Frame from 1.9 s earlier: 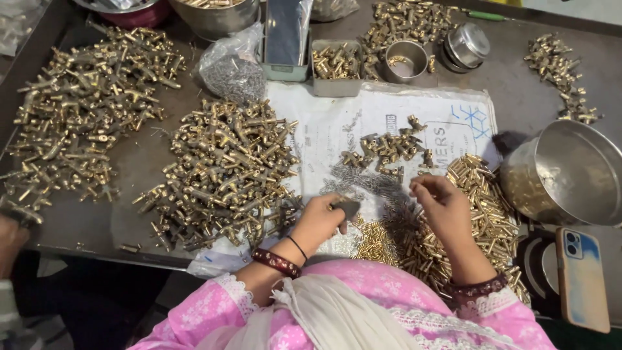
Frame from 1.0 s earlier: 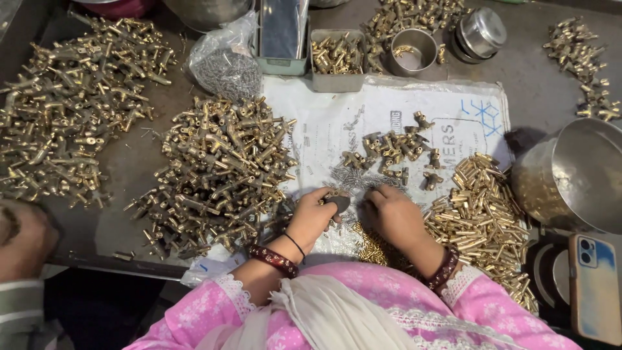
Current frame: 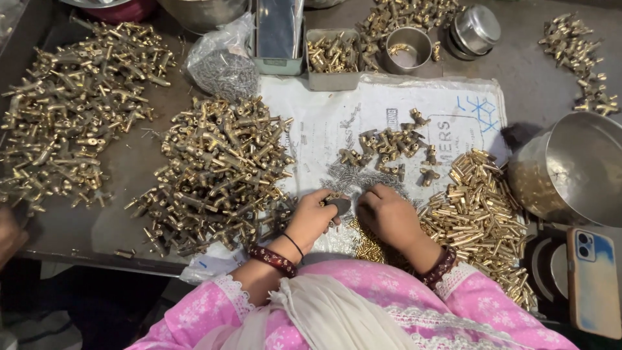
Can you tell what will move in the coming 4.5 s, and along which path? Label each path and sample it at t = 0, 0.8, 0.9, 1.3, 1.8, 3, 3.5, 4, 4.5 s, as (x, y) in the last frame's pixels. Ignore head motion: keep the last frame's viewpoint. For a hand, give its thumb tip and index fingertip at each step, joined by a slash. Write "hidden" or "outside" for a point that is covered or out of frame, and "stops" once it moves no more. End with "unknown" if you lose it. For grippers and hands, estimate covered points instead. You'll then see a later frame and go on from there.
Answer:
brass valve fitting: (336, 196) (348, 208) (347, 209) (349, 205) (351, 208) (352, 213) (360, 223) (358, 233) (349, 245)
small brass sleeve: hidden hidden hidden hidden hidden (387, 200) (381, 218) (368, 228) hidden
left hand: (336, 207)/(347, 198) (354, 223)/(367, 208) (355, 227)/(365, 213) (358, 221)/(369, 218) (358, 222)/(372, 212) (358, 230)/(369, 218) (359, 241)/(375, 224) (357, 251)/(372, 239) (363, 232)/(370, 241)
right hand: (361, 210)/(364, 202) (368, 207)/(365, 198) (367, 211)/(366, 202) (380, 205)/(377, 197) (463, 210)/(471, 197) (397, 206)/(389, 189) (389, 221)/(383, 207) (385, 228)/(378, 215) (370, 242)/(370, 217)

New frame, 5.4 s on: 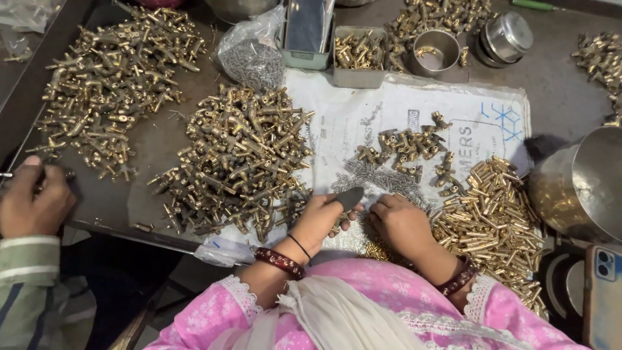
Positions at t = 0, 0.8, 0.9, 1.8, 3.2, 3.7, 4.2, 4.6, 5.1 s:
left hand: (348, 197)/(359, 208) (351, 208)/(363, 223) (351, 206)/(364, 219) (301, 157)/(302, 153) (342, 194)/(355, 183) (350, 224)/(362, 201) (364, 221)/(374, 206) (361, 223)/(371, 210) (364, 235)/(378, 224)
right hand: (374, 216)/(375, 211) (365, 236)/(365, 228) (365, 233)/(367, 226) (372, 224)/(372, 217) (375, 204)/(371, 191) (386, 204)/(382, 192) (422, 189)/(422, 182) (454, 207)/(450, 199) (410, 209)/(403, 196)

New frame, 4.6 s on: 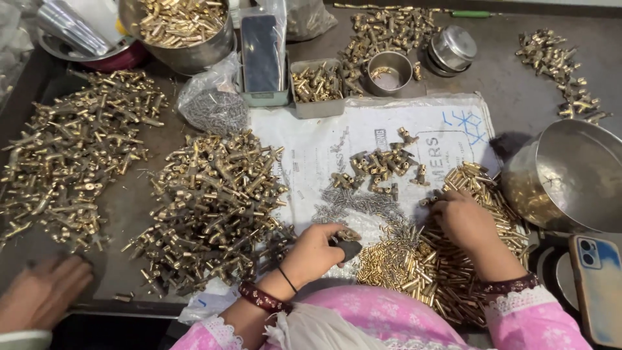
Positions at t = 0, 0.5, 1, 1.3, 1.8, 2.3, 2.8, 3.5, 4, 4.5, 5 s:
brass valve fitting: (348, 234) (350, 245) (355, 242) (356, 243) (332, 250) (319, 231) (336, 233) (353, 258) hidden hidden hidden
left hand: (349, 250)/(358, 235) (354, 264)/(366, 250) (356, 259)/(369, 244) (351, 264)/(367, 255) (332, 230)/(344, 249) (309, 207)/(325, 229) (329, 212)/(345, 235) (342, 236)/(363, 252) (340, 229)/(344, 244) (343, 233)/(356, 230) (354, 240)/(356, 225)
right hand: (440, 215)/(435, 207) (395, 230)/(385, 218) (379, 227)/(371, 222) (368, 240)/(362, 231) (405, 198)/(401, 186) (363, 244)/(357, 235) (394, 223)/(388, 214) (367, 275)/(370, 266) (425, 188)/(428, 178) (424, 200)/(425, 192) (413, 207)/(414, 203)

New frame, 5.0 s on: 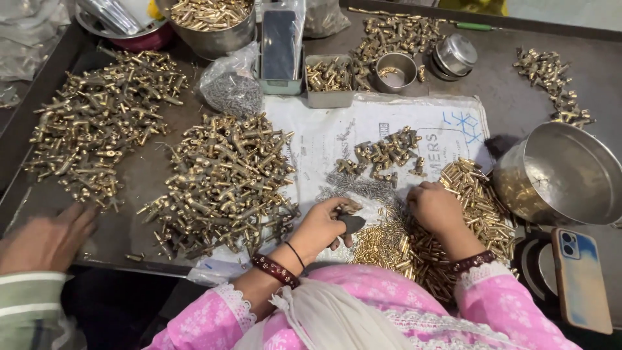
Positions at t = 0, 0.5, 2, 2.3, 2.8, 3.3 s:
brass valve fitting: (348, 207) (356, 218) (353, 238) (341, 227) (337, 233) (341, 226)
left hand: (357, 222)/(359, 209) (353, 235)/(367, 219) (362, 221)/(370, 229) (343, 208)/(355, 226) (341, 209)/(350, 232) (338, 205)/(349, 217)
right hand: (412, 201)/(413, 197) (373, 219)/(373, 212) (372, 230)/(367, 216) (388, 219)/(386, 212) (382, 214)/(386, 208) (358, 228)/(358, 220)

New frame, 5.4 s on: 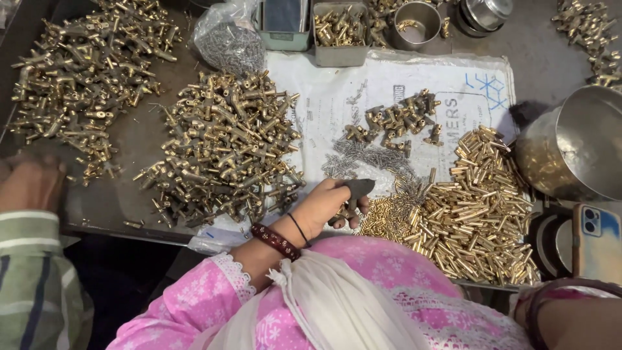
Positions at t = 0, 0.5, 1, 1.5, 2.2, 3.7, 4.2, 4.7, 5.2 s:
brass valve fitting: hidden hidden hidden hidden (333, 177) (345, 202) (345, 200) (341, 215) (349, 218)
left hand: (361, 185)/(364, 202) (352, 183)/(354, 199) (351, 193)/(358, 175) (336, 182)/(344, 164) (337, 189)/(345, 173) (347, 218)/(355, 198) (349, 212)/(364, 203) (348, 230)/(360, 222) (347, 235)/(360, 223)

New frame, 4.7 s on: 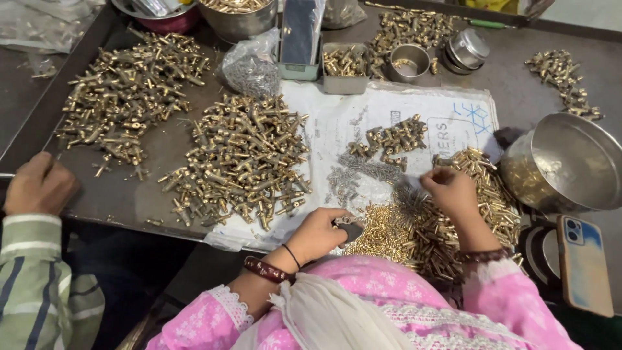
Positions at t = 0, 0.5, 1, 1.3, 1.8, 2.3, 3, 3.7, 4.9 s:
brass valve fitting: (342, 220) (350, 224) (342, 234) (335, 232) (324, 227) (338, 230) (362, 226) hidden hidden
left hand: (349, 233)/(359, 226) (347, 239)/(360, 229) (348, 213)/(358, 226) (348, 212)/(356, 219) (331, 211)/(342, 215) (341, 205)/(353, 216) (368, 207)/(381, 214) (250, 140)/(241, 124) (344, 214)/(359, 198)
right hand: (421, 181)/(421, 180) (366, 210)/(362, 208) (355, 221)/(355, 209) (364, 209)/(360, 198) (363, 200)/(365, 195) (362, 226)/(364, 218) (385, 216)/(391, 210) (435, 143)/(439, 129) (422, 200)/(419, 194)

